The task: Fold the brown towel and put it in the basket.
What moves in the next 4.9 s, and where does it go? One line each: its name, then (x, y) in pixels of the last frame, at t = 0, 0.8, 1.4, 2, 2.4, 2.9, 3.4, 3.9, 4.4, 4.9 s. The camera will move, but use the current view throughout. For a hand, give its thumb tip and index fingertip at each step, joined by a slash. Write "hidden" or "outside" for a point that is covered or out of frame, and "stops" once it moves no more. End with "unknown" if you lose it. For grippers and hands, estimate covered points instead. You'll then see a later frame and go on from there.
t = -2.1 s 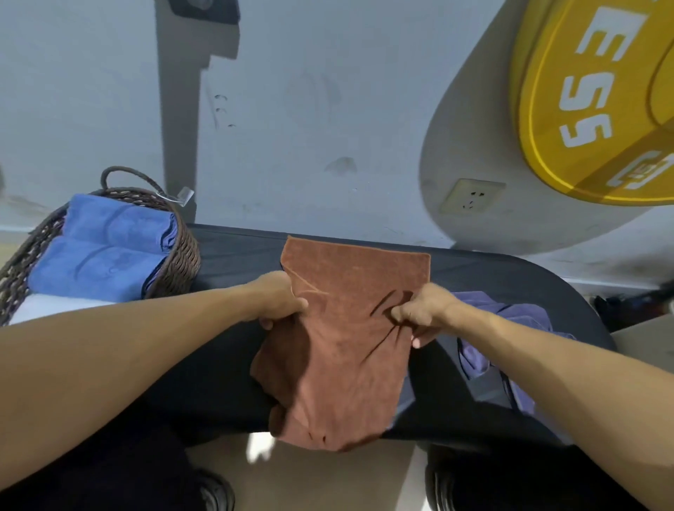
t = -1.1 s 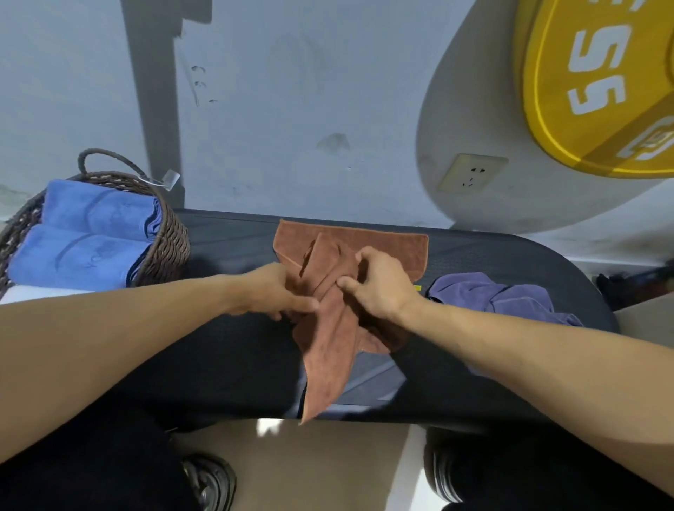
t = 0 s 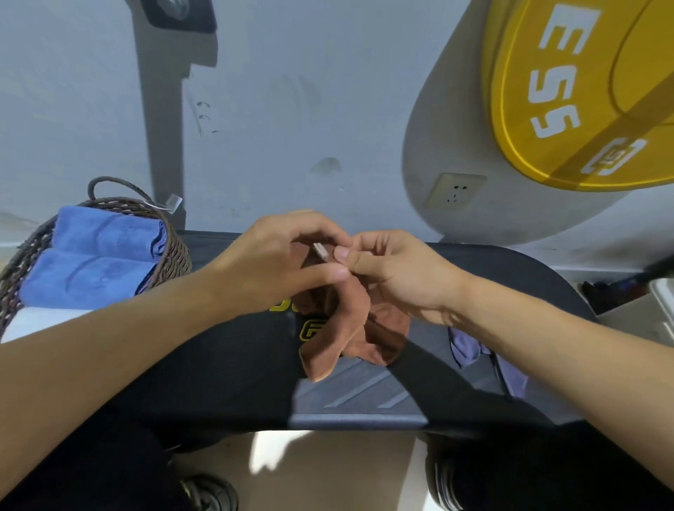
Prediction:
brown towel: (350, 321) (340, 307) (369, 303) (356, 295) (352, 293) (354, 309) (357, 327) (350, 333) (340, 329) (335, 334)
left hand: (352, 275)/(349, 248) (298, 190)/(291, 202) (296, 233)/(290, 247) (307, 274)/(291, 285) (299, 327)/(286, 330) (285, 338)/(276, 332) (294, 381)/(283, 380) (289, 396)/(280, 396) (284, 425)/(270, 425) (272, 427)/(265, 425)
right hand: (336, 251)/(342, 266) (354, 326)/(369, 332) (460, 289)/(465, 302) (411, 305)/(419, 301) (406, 351)/(414, 345) (446, 343)/(443, 334) (398, 294)/(404, 299) (308, 269)/(298, 265) (280, 274)/(275, 273) (273, 286)/(272, 273)

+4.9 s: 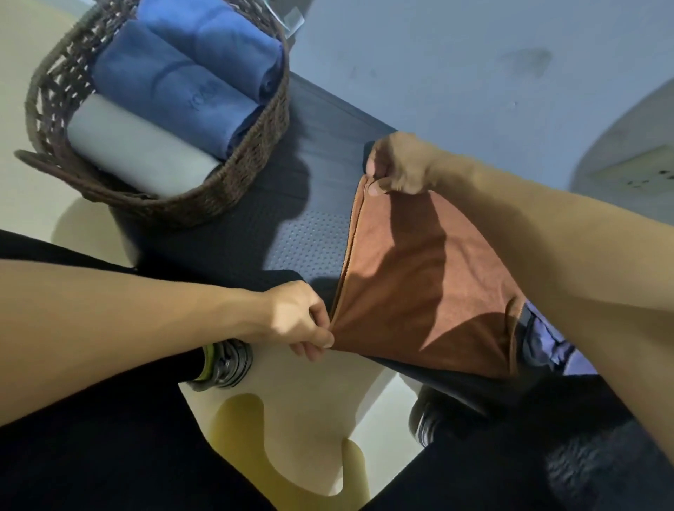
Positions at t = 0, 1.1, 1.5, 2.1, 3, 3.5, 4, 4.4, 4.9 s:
brown towel: (427, 282) (386, 254) (387, 255) (369, 252) (384, 259) (385, 262) (381, 262) (374, 258) (373, 258)
left hand: (329, 343)/(323, 338) (286, 277)/(255, 295) (278, 286)/(266, 297) (261, 258)/(256, 244) (336, 321)/(366, 252) (337, 322)/(370, 255) (364, 300)/(391, 246) (361, 293)/(394, 238) (362, 289)/(395, 236)
right hand: (371, 194)/(374, 176) (349, 142)/(355, 140) (345, 134)/(356, 141) (348, 134)/(369, 124) (436, 361)/(435, 358) (454, 352)/(443, 354) (462, 320)/(459, 339) (487, 232)/(481, 246) (472, 220)/(470, 225)

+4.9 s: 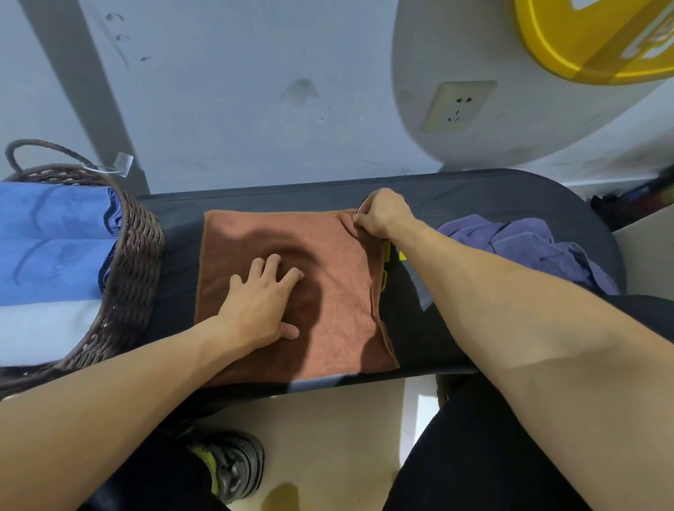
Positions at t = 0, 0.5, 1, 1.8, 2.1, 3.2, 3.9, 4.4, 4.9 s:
left hand: (298, 327)/(299, 267) (296, 328)/(299, 268) (263, 264)/(244, 227) (240, 239)/(226, 210) (229, 222)/(214, 217) (315, 345)/(316, 298) (271, 376)/(251, 357) (238, 368)/(236, 373) (235, 312)/(215, 319)
right hand: (357, 216)/(361, 220) (368, 208)/(369, 214) (347, 212)/(373, 219) (371, 211)/(358, 203) (361, 213)/(368, 205) (387, 360)/(381, 368) (396, 362)/(409, 374) (351, 392)/(355, 356) (391, 278)/(405, 287)

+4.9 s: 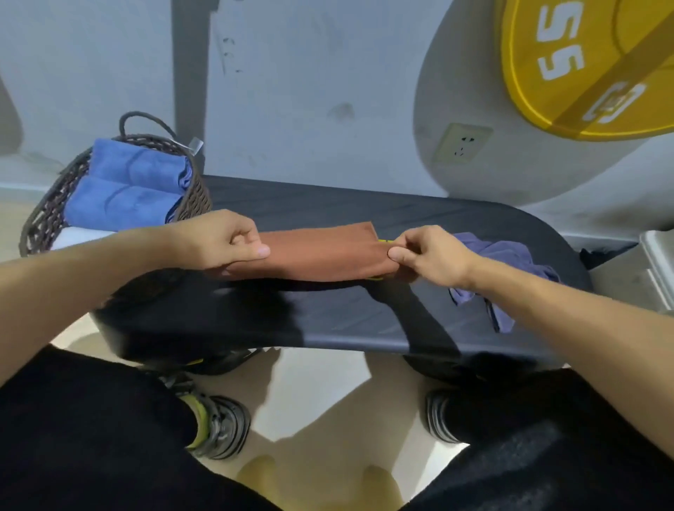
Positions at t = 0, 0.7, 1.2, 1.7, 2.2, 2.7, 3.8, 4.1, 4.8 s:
brown towel: (311, 255) (348, 192) (353, 218) (341, 274) (339, 275) (343, 271) (304, 262) (292, 265) (302, 267)
left hand: (269, 250)/(252, 255) (266, 138)/(264, 157) (280, 232)/(258, 222) (280, 238)/(264, 238) (270, 252)/(266, 253) (322, 268)/(317, 253) (290, 254)/(292, 248) (273, 251)/(275, 245) (287, 271)/(278, 260)
right hand: (391, 251)/(401, 261) (460, 134)/(456, 157) (442, 216)/(451, 238) (421, 255)/(423, 268) (413, 269)/(416, 277) (397, 293)/(418, 291) (336, 267)/(335, 258) (316, 277)/(315, 256) (328, 280)/(332, 270)

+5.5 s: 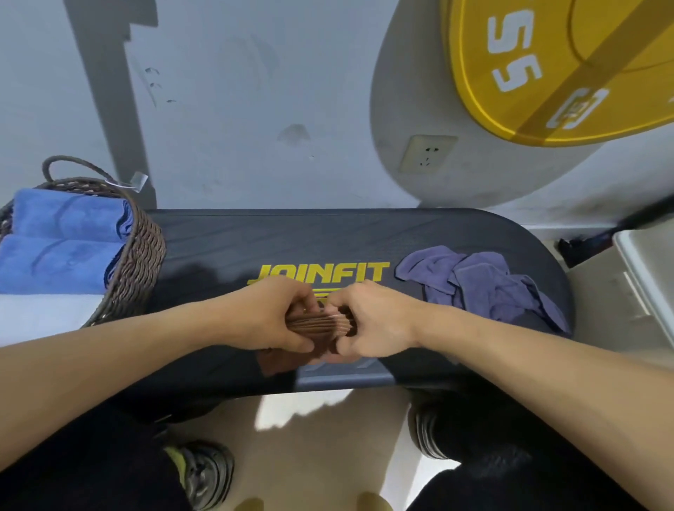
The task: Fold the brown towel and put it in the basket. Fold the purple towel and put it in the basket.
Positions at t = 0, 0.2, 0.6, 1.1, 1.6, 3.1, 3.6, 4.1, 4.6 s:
brown towel: (314, 335) (329, 358) (331, 347) (320, 333) (318, 330) (282, 333) (28, 283) (8, 318) (33, 310)
left hand: (313, 348)/(314, 325) (309, 340)/(302, 335) (314, 336)/(312, 327) (302, 355)/(297, 351) (292, 327)/(284, 328) (278, 308)/(285, 274) outside/(7, 262) outside (139, 227)/(134, 227)
right hand: (340, 339)/(344, 330) (352, 337)/(344, 334) (358, 346)/(352, 334) (351, 403)/(338, 349) (333, 320)/(346, 315) (269, 347)/(270, 326) (68, 274)/(87, 278) (50, 308)/(88, 301) (203, 288)/(201, 287)

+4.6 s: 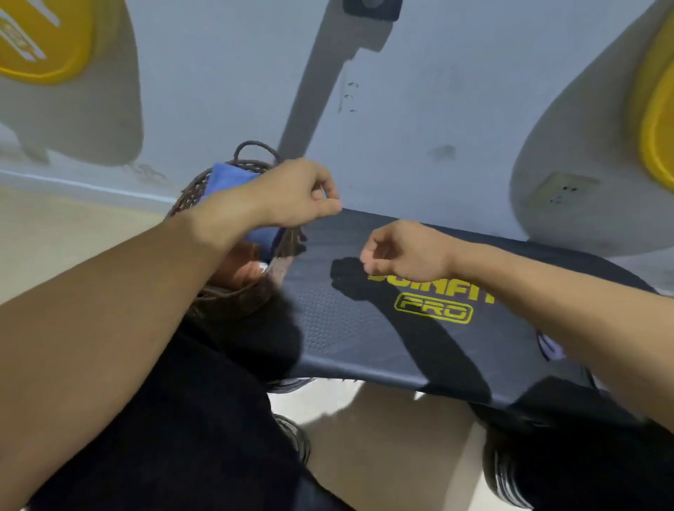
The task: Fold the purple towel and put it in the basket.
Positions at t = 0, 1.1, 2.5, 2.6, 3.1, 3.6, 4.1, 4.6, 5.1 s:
purple towel: (553, 348) (506, 313) (395, 311) (390, 317) (372, 317) (439, 294) (487, 280) (518, 300) (512, 319)
left hand: (339, 206)/(332, 205) (551, 300)/(537, 306) (413, 258)/(412, 255) (398, 289)/(398, 280) (359, 366)/(372, 338) (449, 322)/(437, 297) (487, 289)/(460, 262) (432, 271)/(430, 270) (422, 303)/(425, 298)
right hand: (370, 268)/(368, 267) (539, 323)/(560, 316) (423, 252)/(424, 262) (422, 284)/(423, 287) (420, 356)/(408, 343) (472, 269)/(467, 268) (564, 250)/(555, 265) outside/(671, 350) (641, 323)/(642, 320)

